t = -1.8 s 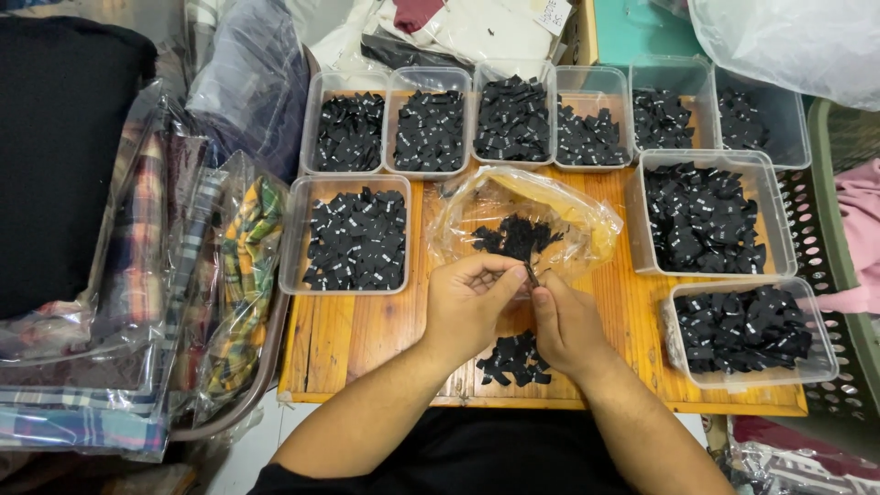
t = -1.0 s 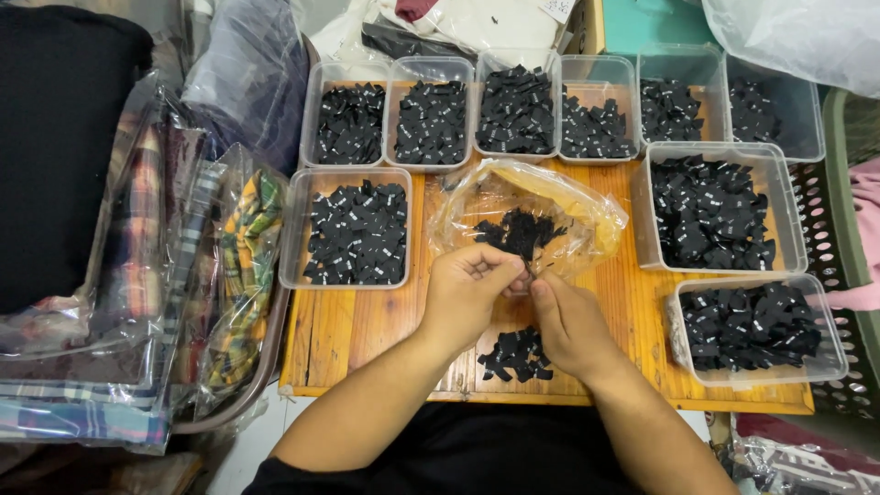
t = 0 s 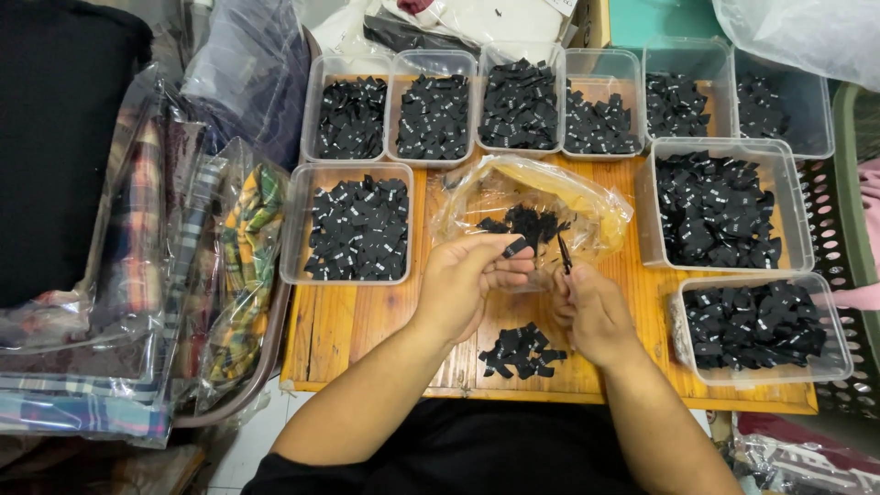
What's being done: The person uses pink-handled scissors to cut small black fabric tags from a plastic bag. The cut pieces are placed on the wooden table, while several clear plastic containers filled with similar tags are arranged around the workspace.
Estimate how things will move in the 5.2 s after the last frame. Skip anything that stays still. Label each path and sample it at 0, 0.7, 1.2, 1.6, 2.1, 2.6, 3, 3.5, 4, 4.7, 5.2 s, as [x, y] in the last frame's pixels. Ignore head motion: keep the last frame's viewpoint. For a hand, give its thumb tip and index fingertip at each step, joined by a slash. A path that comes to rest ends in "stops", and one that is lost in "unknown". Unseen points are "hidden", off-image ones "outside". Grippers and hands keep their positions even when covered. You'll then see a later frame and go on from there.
pink-handled thread snips: [568, 269] [556, 270] [572, 273] [570, 275] [567, 274] [582, 271] [577, 270] [578, 272] [569, 306] [570, 318] [576, 316]
small black fabric tag: [514, 247] [524, 246] [522, 249] [476, 195] hidden hidden hidden hidden hidden hidden hidden
small black fabric tag: hidden hidden hidden hidden hidden hidden hidden hidden [500, 335] [530, 324] [535, 316]
left hand: [501, 246]/[522, 239] [518, 254]/[524, 238] [503, 252]/[530, 239] [515, 194]/[529, 179] [504, 99]/[505, 96] [518, 291]/[527, 278] [515, 343]/[516, 327] [518, 345]/[520, 335] [519, 342]/[520, 334] [527, 330]/[530, 316] [534, 317]/[534, 305]
right hand: [580, 265]/[557, 297] [569, 270]/[548, 298] [584, 266]/[550, 286] [581, 270]/[548, 287] [574, 279]/[550, 299] [595, 266]/[563, 279] [589, 266]/[558, 278] [586, 267]/[554, 280] [541, 310]/[537, 303] [531, 324]/[533, 321] [537, 320]/[539, 316]

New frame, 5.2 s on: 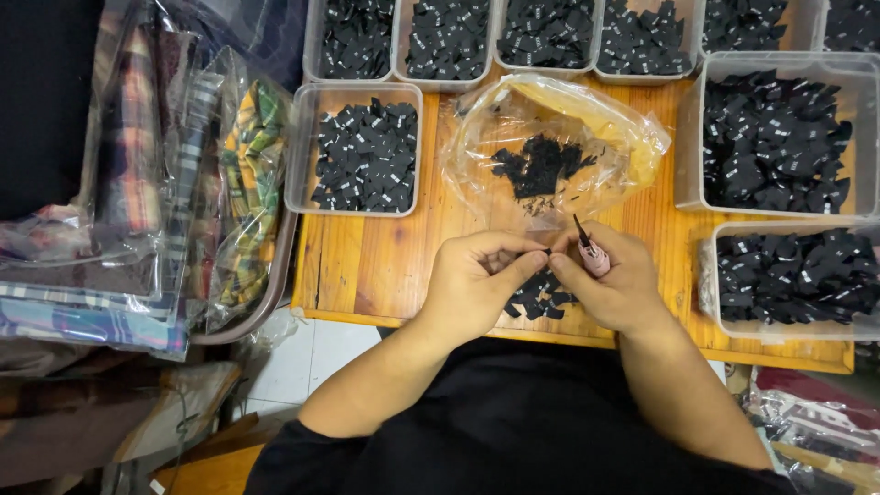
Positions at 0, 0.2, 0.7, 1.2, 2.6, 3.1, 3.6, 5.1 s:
pink-handled thread snips: [593, 256] [594, 253] [572, 270] [564, 277] [558, 280] [555, 280] [551, 274] [609, 215]
small black fabric tag: [547, 253] [550, 247] [546, 246] [542, 255] [544, 260] [541, 261] [533, 254] [547, 187]
left hand: [545, 254]/[546, 241] [547, 248]/[548, 236] [540, 246]/[545, 236] [537, 253]/[543, 244] [537, 261]/[544, 247] [533, 263]/[539, 249] [529, 258]/[532, 247] [537, 188]/[548, 180]
right hand: [549, 259]/[552, 254] [553, 254]/[552, 249] [570, 275]/[562, 272] [564, 283]/[552, 280] [559, 282]/[550, 289] [554, 282]/[549, 293] [548, 279]/[549, 287] [582, 205]/[590, 228]

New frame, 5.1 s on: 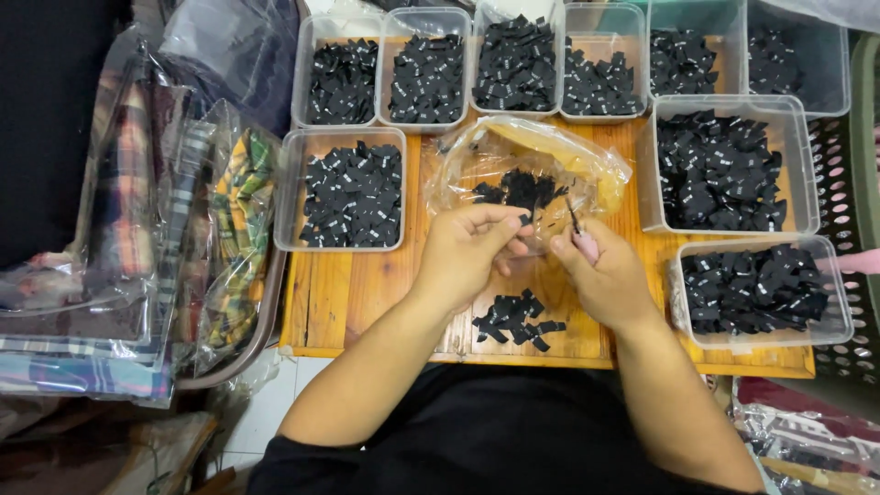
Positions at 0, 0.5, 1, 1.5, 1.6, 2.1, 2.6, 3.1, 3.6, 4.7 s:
pink-handled thread snips: [583, 242] [594, 247] [602, 238] [617, 238] [617, 244] [614, 253] [623, 263] [614, 263] [565, 268] [551, 264]
small black fabric tag: [525, 219] [545, 248] [546, 243] [571, 230] [570, 235] [542, 244] [552, 249] [555, 254] [540, 243] [535, 241]
left hand: [517, 220]/[525, 212] [542, 250]/[542, 222] [575, 245]/[582, 225] [566, 277]/[565, 272] [562, 259]/[550, 243] [550, 244]/[540, 244] [551, 259]/[555, 236] [555, 260]/[557, 241] [538, 244]/[541, 232] [534, 241]/[538, 234]
right hand: [558, 234]/[567, 255] [557, 243]/[554, 239] [565, 237]/[560, 237] [587, 227]/[585, 247] [586, 230]/[588, 272] [578, 249]/[582, 227] [578, 259]/[575, 247] [570, 260]/[567, 255] [571, 269]/[552, 282] [558, 266]/[543, 282]

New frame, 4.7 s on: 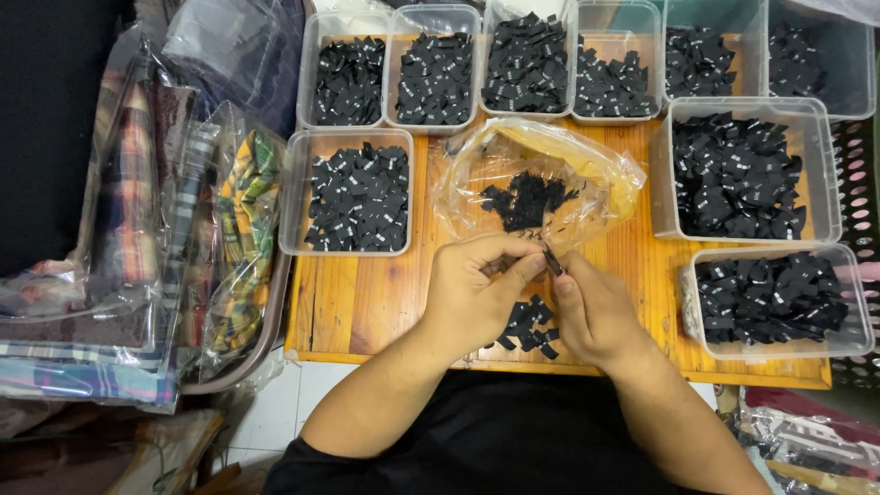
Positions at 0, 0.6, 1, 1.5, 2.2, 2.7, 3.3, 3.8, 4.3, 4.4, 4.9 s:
pink-handled thread snips: [558, 272] [550, 257] [547, 250] [564, 246] [601, 247] [601, 249] [603, 249] [600, 249] [598, 250] stops
small black fabric tag: [543, 252] [537, 236] [535, 234] [534, 229] [527, 225] [534, 223] [538, 233] hidden hidden hidden hidden
left hand: [541, 252]/[546, 245] [535, 241]/[540, 237] [531, 236]/[536, 236] [528, 232]/[535, 230] [504, 234]/[535, 219] [524, 235]/[541, 217] [511, 237]/[546, 221] [519, 95]/[530, 82] [527, 51]/[532, 47] [520, 53]/[526, 47] [529, 274]/[540, 270]
right hand: [565, 275]/[550, 290] [558, 262]/[546, 284] [554, 251]/[547, 285] [575, 245]/[565, 284] [612, 251]/[586, 251] [617, 254]/[578, 255] [621, 244]/[572, 245] [619, 245]/[574, 250] [609, 246]/[579, 273] [609, 247]/[577, 270] [611, 250]/[568, 248]

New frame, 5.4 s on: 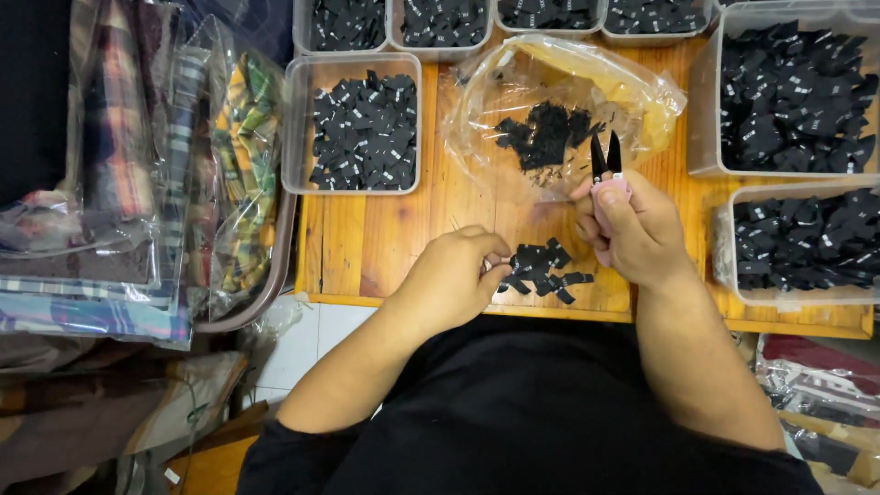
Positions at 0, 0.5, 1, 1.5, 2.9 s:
pink-handled thread snips: [610, 188] [614, 187] [614, 190] [613, 196] [622, 203]
small black fabric tag: [500, 285] [501, 281] [505, 265] [530, 224] [545, 198]
left hand: [506, 269]/[509, 254] [501, 276]/[501, 264] [504, 268]/[507, 264] [541, 233]/[526, 223] [533, 191]/[549, 163]
right hand: [608, 188]/[579, 189] [610, 189]/[581, 189] [607, 195]/[583, 193] [605, 199]/[580, 194] [589, 208]/[581, 208]

